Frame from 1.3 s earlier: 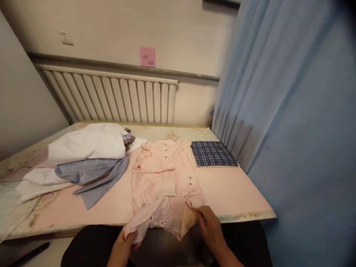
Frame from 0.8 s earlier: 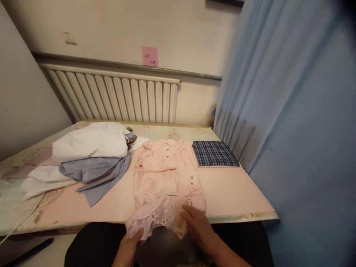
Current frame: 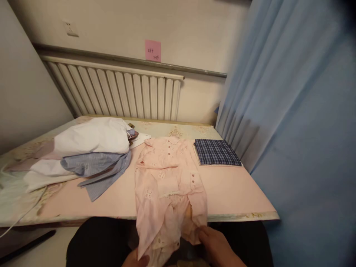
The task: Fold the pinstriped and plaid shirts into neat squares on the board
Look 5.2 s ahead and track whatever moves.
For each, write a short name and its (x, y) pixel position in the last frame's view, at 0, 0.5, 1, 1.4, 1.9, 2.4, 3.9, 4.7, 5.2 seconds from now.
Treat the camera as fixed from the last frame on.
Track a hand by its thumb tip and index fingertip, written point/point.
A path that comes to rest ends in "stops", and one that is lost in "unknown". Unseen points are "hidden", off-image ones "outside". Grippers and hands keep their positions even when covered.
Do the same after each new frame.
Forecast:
pink button-up shirt: (169, 190) (170, 185) (170, 185) (169, 187) (169, 188) (170, 188) (170, 189) (172, 182) (173, 181)
right hand: (202, 243)/(197, 242) (205, 248)/(199, 249) (178, 241)/(171, 232) (170, 251)/(165, 249) (192, 240)/(195, 239) unknown

